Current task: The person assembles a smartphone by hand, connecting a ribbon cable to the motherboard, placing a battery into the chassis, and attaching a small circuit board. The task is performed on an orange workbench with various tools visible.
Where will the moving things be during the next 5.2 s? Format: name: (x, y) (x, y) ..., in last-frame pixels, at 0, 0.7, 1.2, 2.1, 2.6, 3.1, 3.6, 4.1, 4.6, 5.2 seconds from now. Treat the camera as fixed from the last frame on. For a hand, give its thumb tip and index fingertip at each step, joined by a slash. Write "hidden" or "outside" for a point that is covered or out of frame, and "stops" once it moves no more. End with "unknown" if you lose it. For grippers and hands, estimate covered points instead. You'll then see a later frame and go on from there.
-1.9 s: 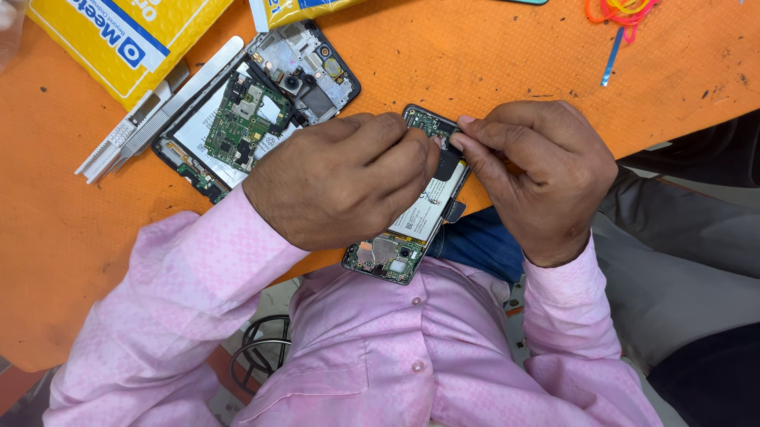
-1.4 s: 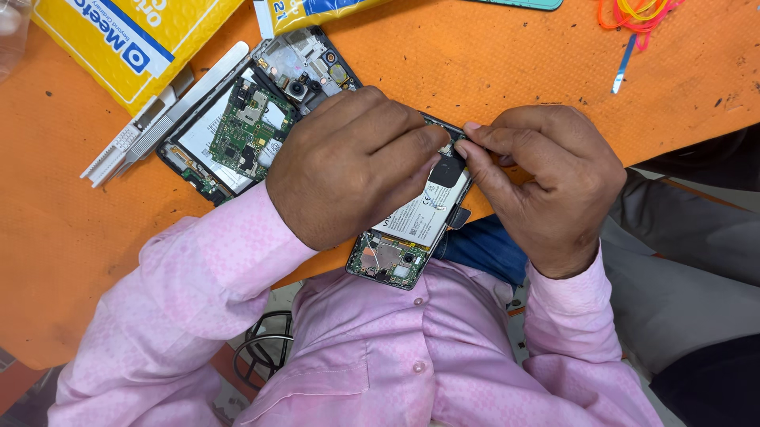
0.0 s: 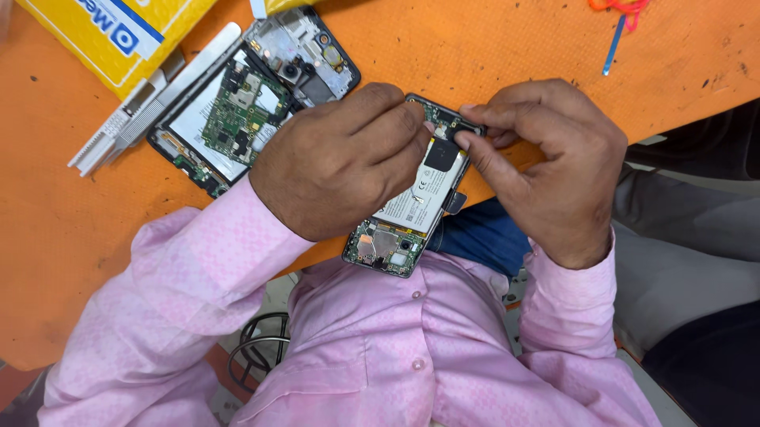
opened smartphone with white Vivo battery: (412, 187) (411, 193) (412, 196) (415, 191) (416, 192) (423, 191) (421, 187) (419, 196) (418, 198) (470, 171)
left hand: (405, 153)/(413, 134) (412, 151)/(425, 123) (413, 148)/(423, 128) (400, 158)/(417, 132) (407, 170)/(427, 140) (411, 181)/(426, 129) (416, 177)/(429, 128) (410, 163)/(422, 127) (418, 167)/(426, 114) (445, 192)/(439, 171)
right hand: (464, 139)/(480, 114) (459, 131)/(471, 127) (456, 139)/(471, 128) (458, 132)/(481, 111) (457, 130)/(480, 112) (460, 122)/(475, 111) (461, 117)/(487, 107) (473, 183)/(520, 119) (424, 251)/(422, 253) (454, 237)/(447, 228)

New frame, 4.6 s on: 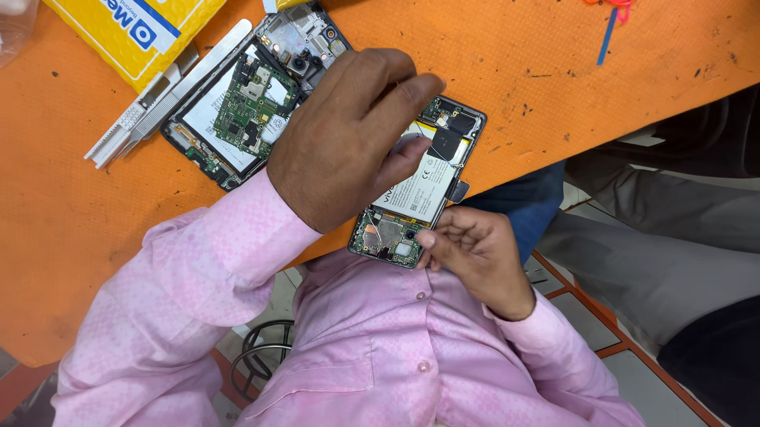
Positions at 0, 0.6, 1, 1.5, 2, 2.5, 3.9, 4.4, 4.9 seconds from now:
opened smartphone with white Vivo battery: (418, 181) (470, 151) (481, 159) (485, 165) (485, 163) (483, 169) (482, 173) stops
left hand: (418, 147)/(427, 89) (446, 167)/(440, 148) (452, 184)/(453, 150) (456, 189)/(456, 157) (457, 183)/(455, 151) (461, 205)/(463, 166) (459, 207)/(461, 168) (464, 209)/(459, 172) (465, 210)/(460, 173)
right hand: (423, 237)/(421, 240) (454, 220)/(447, 213) (579, 146)/(589, 96) (537, 149)/(550, 108) (530, 143)/(545, 107) (541, 159)/(557, 137) (523, 161)/(562, 134) (534, 166)/(558, 121) (529, 169)/(552, 122)

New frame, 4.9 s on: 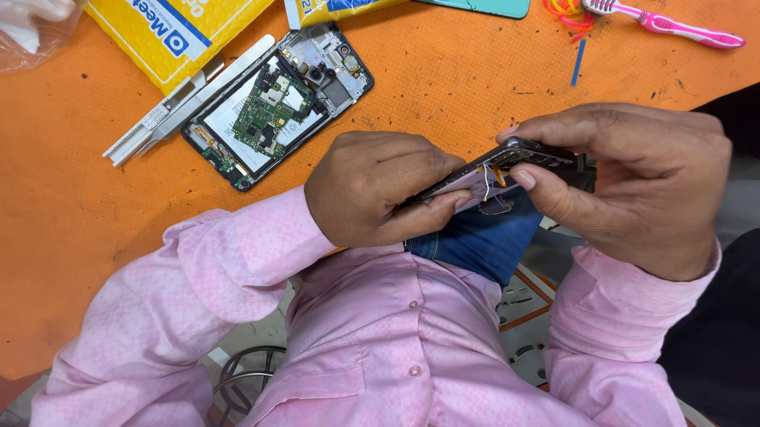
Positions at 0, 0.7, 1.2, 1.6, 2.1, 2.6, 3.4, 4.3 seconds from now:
opened smartphone with white Vivo battery: (480, 177) (478, 175) (477, 174) (477, 176) (477, 176) (481, 186) (483, 195) (478, 182)
right hand: (514, 168)/(530, 130) (505, 163)/(532, 136) (490, 181)/(518, 126) (502, 165)/(516, 128) (504, 162)/(513, 140) (510, 172)/(519, 151) (510, 188)/(521, 168) (506, 161)/(509, 145)

